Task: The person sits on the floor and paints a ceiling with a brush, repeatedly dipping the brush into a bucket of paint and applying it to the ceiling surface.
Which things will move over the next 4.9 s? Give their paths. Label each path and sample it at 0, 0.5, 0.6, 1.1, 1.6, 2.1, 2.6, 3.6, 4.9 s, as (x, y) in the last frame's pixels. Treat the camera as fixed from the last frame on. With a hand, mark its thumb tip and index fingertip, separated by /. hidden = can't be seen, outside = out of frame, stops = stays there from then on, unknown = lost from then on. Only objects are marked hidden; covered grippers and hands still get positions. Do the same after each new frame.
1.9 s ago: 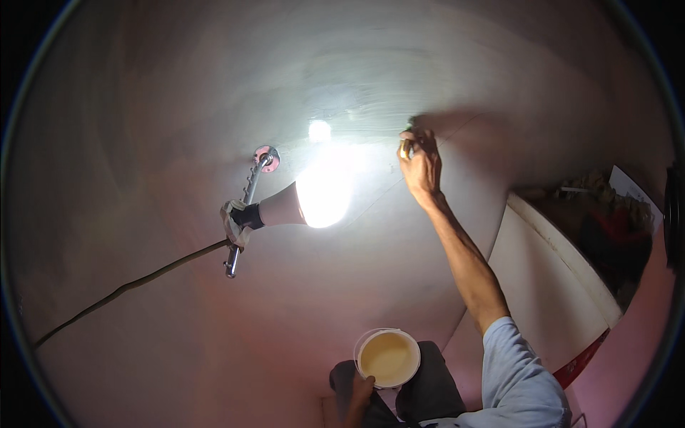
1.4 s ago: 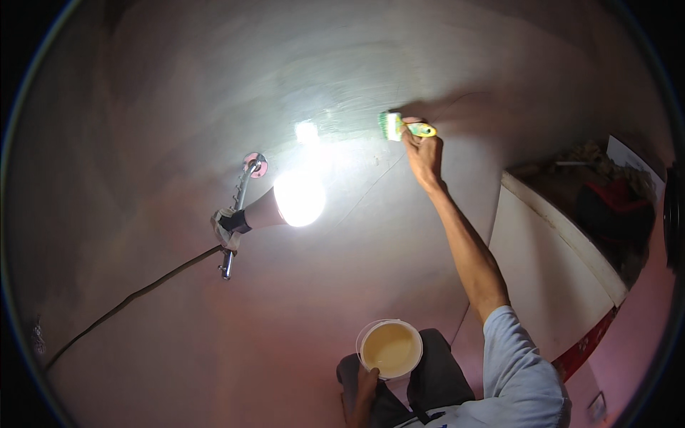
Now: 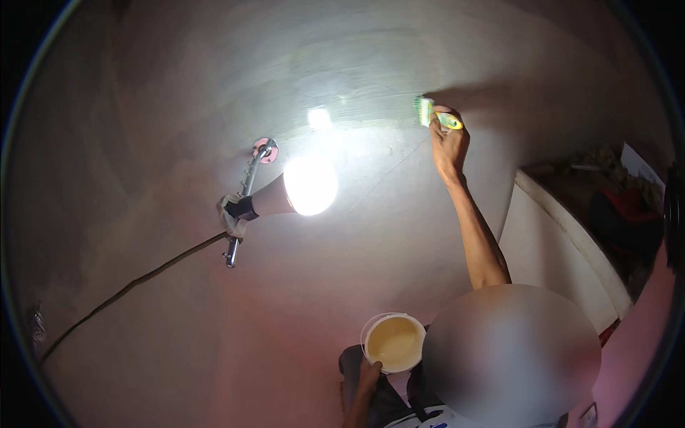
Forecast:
green and yellow paintbrush: (437, 114) (312, 131) (310, 130) (470, 110) (402, 123) (502, 134) (405, 336) (391, 330) (439, 248)
right hand: (429, 119)/(431, 111) (323, 139)/(319, 128) (313, 138)/(309, 129) (469, 113)/(469, 108) (403, 129)/(403, 119) (500, 141)/(499, 134) (408, 337)/(406, 331) (391, 333)/(387, 328) (445, 249)/(444, 243)

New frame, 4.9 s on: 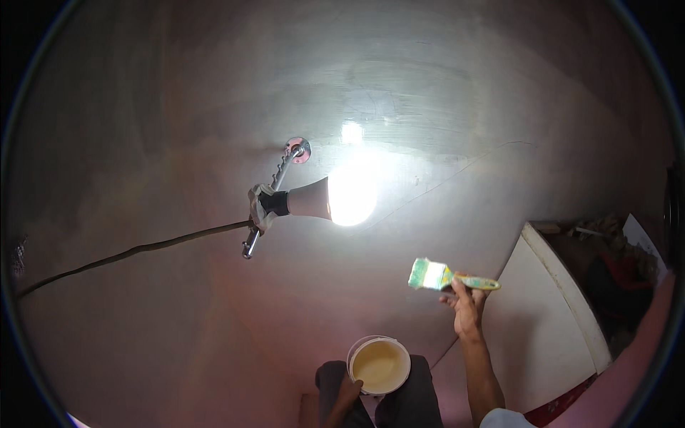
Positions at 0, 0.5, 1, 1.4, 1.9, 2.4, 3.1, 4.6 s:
green and yellow paintbrush: (449, 278) (440, 91) (438, 91) (395, 82) (420, 104) (380, 109) (362, 57) (271, 82)
right hand: (455, 280)/(454, 274) (437, 90)/(436, 91) (438, 91)/(441, 87) (394, 93)/(394, 76) (418, 107)/(422, 97) (378, 110)/(375, 102) (379, 60)/(378, 47) (271, 91)/(262, 80)

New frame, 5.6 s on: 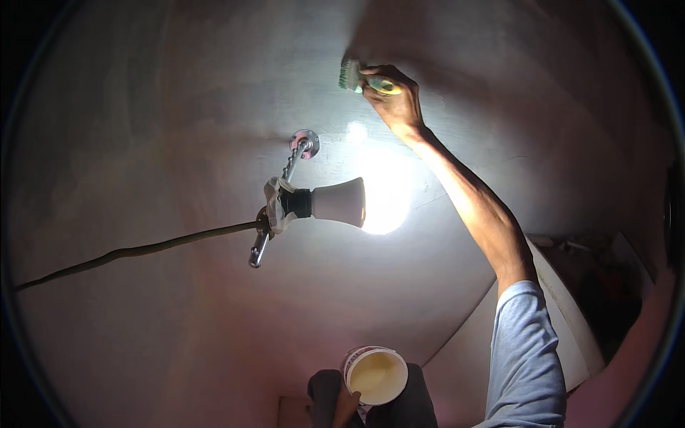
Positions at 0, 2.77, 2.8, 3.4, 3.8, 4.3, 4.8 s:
green and yellow paintbrush: (367, 79) (483, 129) (474, 125) (374, 99) (477, 138) (368, 118) (418, 88)
right hand: (363, 86)/(362, 72) (477, 131)/(480, 123) (468, 127)/(470, 120) (360, 103)/(363, 93) (470, 139)/(474, 131) (382, 123)/(378, 112) (423, 99)/(414, 87)

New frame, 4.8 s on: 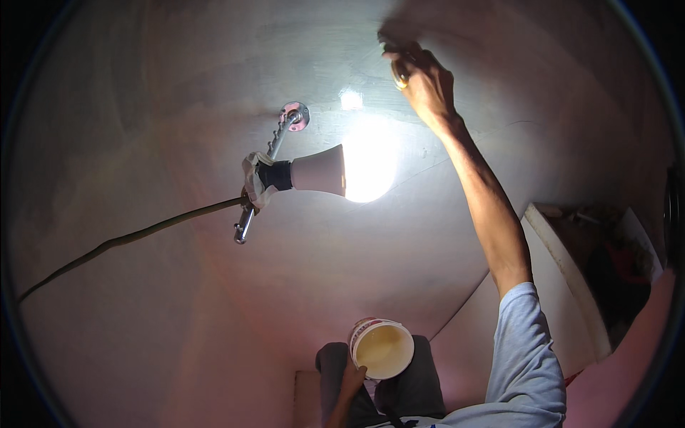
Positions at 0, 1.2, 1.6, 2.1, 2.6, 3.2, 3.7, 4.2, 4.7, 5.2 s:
green and yellow paintbrush: (393, 60) (362, 74) (377, 49) (454, 53) (395, 55) (467, 82) (367, 81) (406, 75) (327, 98) (447, 121)
right hand: (399, 71)/(388, 60) (365, 79)/(364, 70) (380, 50)/(383, 43) (449, 51)/(451, 48) (390, 62)/(393, 47) (462, 81)/(467, 75) (365, 86)/(367, 76) (401, 76)/(407, 68) (322, 103)/(324, 94) (442, 122)/(445, 116)

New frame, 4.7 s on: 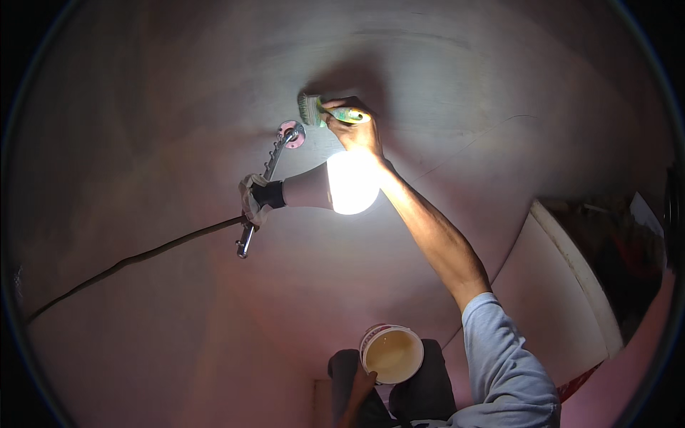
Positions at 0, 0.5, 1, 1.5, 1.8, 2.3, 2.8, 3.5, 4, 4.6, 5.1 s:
green and yellow paintbrush: (331, 112) (451, 126) (530, 141) (463, 144) (515, 152) (479, 147) (520, 147) (524, 129) (512, 123) (554, 134) (511, 130)
right hand: (326, 117)/(327, 109) (446, 127)/(449, 121) (528, 142)/(530, 138) (464, 151)/(466, 141) (513, 156)/(516, 150) (475, 152)/(477, 144) (519, 149)/(521, 143) (523, 131)/(525, 125) (510, 127)/(510, 120) (552, 132)/(555, 129) (506, 133)/(508, 125)

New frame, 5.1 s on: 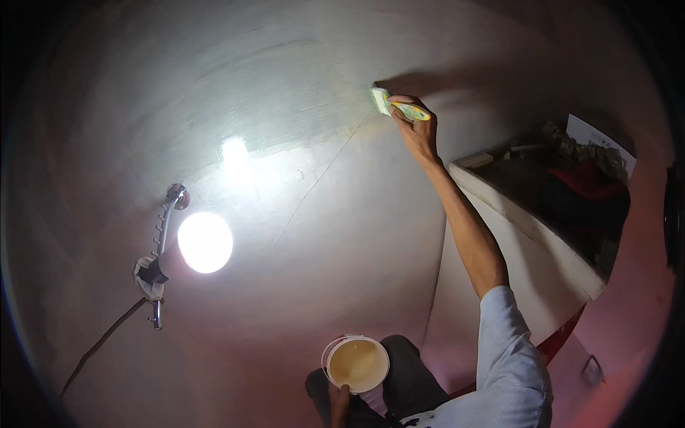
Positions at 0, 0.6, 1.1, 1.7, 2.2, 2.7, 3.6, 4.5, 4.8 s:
green and yellow paintbrush: (396, 105) (425, 92) (362, 65) (336, 76) (421, 64) (338, 89) (329, 116) (242, 149) (159, 170)
small white paint bucket: (358, 364) (353, 361) (352, 364) (350, 357) (348, 359) (352, 358) (350, 355) (366, 347) (367, 347)
left hand: (346, 387)/(342, 373) (343, 384)/(336, 369) (342, 386)/(335, 371) (338, 383)/(331, 367) (341, 383)/(335, 369) (342, 381)/(335, 365) (340, 379)/(331, 364) (359, 370)/(337, 358) (359, 370)/(339, 358)
right hand: (392, 110)/(392, 100) (422, 95)/(424, 89) (364, 61)/(366, 56) (334, 82)/(333, 74) (418, 63)/(421, 59) (339, 93)/(337, 86) (327, 120)/(323, 113) (249, 148)/(241, 147) (167, 173)/(158, 178)

